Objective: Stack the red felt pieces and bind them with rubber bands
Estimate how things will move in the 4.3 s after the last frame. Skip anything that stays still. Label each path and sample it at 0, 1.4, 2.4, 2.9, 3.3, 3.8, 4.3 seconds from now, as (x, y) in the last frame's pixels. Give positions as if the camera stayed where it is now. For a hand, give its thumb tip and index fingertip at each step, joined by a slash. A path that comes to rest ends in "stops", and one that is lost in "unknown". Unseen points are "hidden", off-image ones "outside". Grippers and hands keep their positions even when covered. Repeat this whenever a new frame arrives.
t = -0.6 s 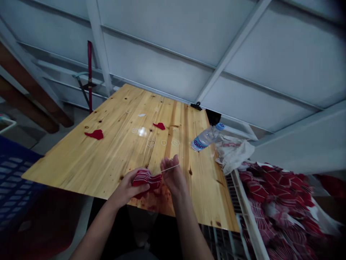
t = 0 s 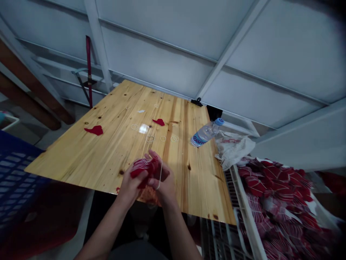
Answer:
stack of red felt pieces: (144, 170) (143, 178) (150, 175) (157, 180) (150, 205) (151, 197) (150, 194)
rubber band: (161, 173) (155, 161) (158, 173) (165, 173) (160, 211) (166, 196) (170, 198)
left hand: (146, 167)/(146, 161) (140, 182)/(143, 179) (149, 182)/(153, 177) (164, 177)/(163, 175) (157, 225)/(160, 208) (161, 207)/(154, 194) (164, 218)/(153, 183)
right hand: (151, 180)/(152, 153) (156, 147)/(152, 159) (154, 172)/(156, 171) (163, 167)/(167, 171) (169, 224)/(178, 222) (166, 200)/(158, 177) (157, 203)/(160, 174)

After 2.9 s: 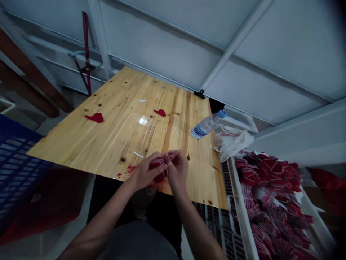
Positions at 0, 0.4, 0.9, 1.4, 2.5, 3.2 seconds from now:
stack of red felt pieces: (158, 168) (151, 189) (151, 183) (152, 180) (243, 226) hidden
rubber band: (165, 162) (161, 195) (166, 181) (171, 183) hidden hidden
left hand: (165, 165)/(163, 163) (157, 206)/(160, 192) (161, 192)/(155, 180) (164, 201)/(154, 170) (257, 228)/(244, 214) (287, 234)/(277, 226)
right hand: (164, 155)/(168, 159) (169, 205)/(178, 204) (167, 185)/(160, 164) (158, 187)/(163, 159) (261, 246)/(260, 239) outside

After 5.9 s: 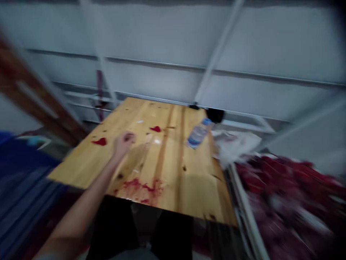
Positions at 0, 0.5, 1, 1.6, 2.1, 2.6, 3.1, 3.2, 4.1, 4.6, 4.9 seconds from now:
stack of red felt pieces: hidden hidden hidden hidden hidden hidden hidden hidden hidden (299, 232) (218, 176)
rubber band: hidden hidden hidden hidden hidden hidden hidden hidden hidden (289, 241) (219, 180)

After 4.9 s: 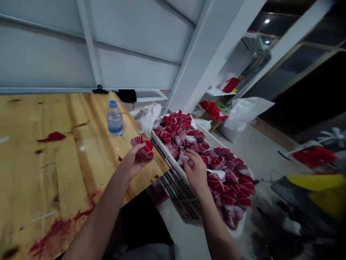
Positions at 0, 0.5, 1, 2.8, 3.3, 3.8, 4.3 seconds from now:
stack of red felt pieces: (143, 149) (61, 179) outside outside hidden outside (6, 226)
red felt piece: (54, 136) (54, 136) (54, 136) outside hidden hidden hidden
rubber band: (145, 152) (95, 176) (1, 222) hidden hidden hidden hidden
left hand: (145, 145)/(145, 141) (69, 171)/(71, 172) (3, 212)/(2, 205) outside outside outside unknown
right hand: (181, 157)/(179, 154) (77, 184)/(80, 186) (19, 223)/(19, 228) outside outside outside outside

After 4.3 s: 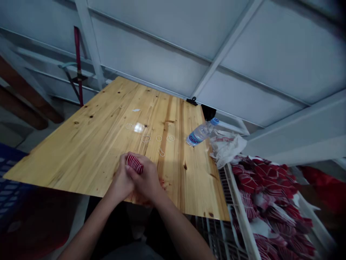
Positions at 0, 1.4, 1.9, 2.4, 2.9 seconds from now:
stack of red felt pieces: (135, 164) (133, 155) (140, 166) (151, 181) (153, 188)
rubber band: hidden (145, 166) (157, 169) (175, 169) (155, 193)
right hand: (126, 167)/(125, 157) (144, 171)/(145, 167) (162, 161)/(164, 165) (164, 180)/(162, 160) (157, 203)/(153, 186)

